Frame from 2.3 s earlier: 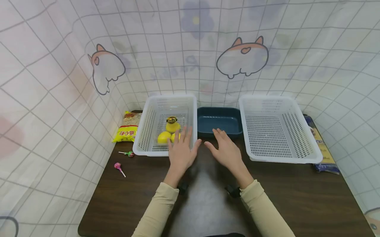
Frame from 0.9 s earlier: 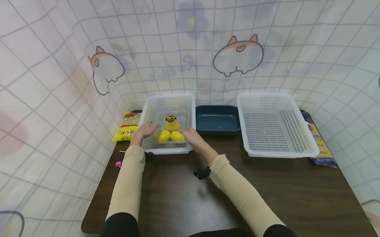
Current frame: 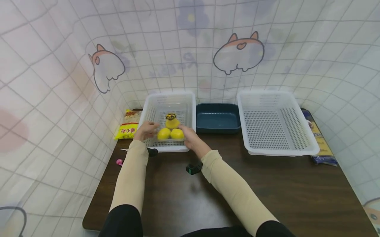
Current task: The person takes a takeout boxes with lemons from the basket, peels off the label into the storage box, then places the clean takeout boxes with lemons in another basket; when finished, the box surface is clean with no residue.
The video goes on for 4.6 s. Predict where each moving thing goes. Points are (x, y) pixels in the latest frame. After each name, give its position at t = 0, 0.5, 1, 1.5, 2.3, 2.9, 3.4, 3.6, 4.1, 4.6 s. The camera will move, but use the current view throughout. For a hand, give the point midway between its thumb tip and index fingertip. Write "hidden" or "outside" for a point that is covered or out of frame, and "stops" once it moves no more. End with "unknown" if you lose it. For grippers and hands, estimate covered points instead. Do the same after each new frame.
clear plastic takeout box with lemons: (169, 122) (170, 120) (171, 115) (176, 115) (205, 132) (217, 148) (219, 157) (219, 159) stops
round black and gold label sticker: (171, 117) (171, 112) (172, 107) (176, 107) (205, 125) (218, 143) (220, 151) (220, 154) stops
left hand: (157, 123) (156, 119) (156, 114) (159, 116) (185, 133) (198, 151) (201, 158) (202, 161) stops
right hand: (180, 127) (181, 125) (187, 125) (196, 126) (222, 140) (233, 158) (233, 167) (234, 167) (233, 170) (234, 166)

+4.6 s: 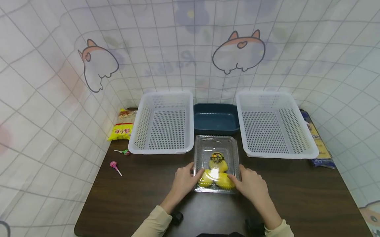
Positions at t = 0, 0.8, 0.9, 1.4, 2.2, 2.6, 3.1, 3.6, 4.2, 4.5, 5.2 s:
round black and gold label sticker: (217, 157) (217, 157) (217, 157) (217, 157) (217, 159) (218, 159) (215, 157) (214, 146) (218, 121) stops
right hand: (232, 169) (210, 146) (208, 146) (206, 149) (210, 154) (211, 155) (210, 152) (212, 140) (218, 117) stops

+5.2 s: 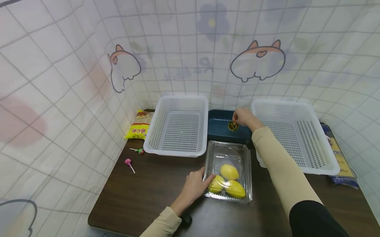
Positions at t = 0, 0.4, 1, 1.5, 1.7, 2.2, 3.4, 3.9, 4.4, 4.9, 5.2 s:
right hand: (232, 122) (233, 124) (233, 126) (231, 124) (230, 122) (231, 123) (248, 171) (242, 176) stops

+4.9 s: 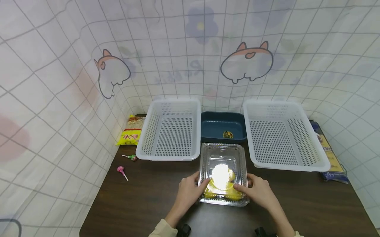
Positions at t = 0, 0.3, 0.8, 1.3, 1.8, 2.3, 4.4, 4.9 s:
clear plastic takeout box with lemons: (223, 174) (224, 172) (228, 165) (240, 151) (260, 136) (275, 127) (278, 136) (278, 136)
left hand: (206, 174) (206, 171) (207, 165) (218, 153) (235, 140) (249, 131) (259, 143) unknown
right hand: (237, 178) (238, 176) (241, 170) (261, 156) (282, 146) (296, 137) unknown

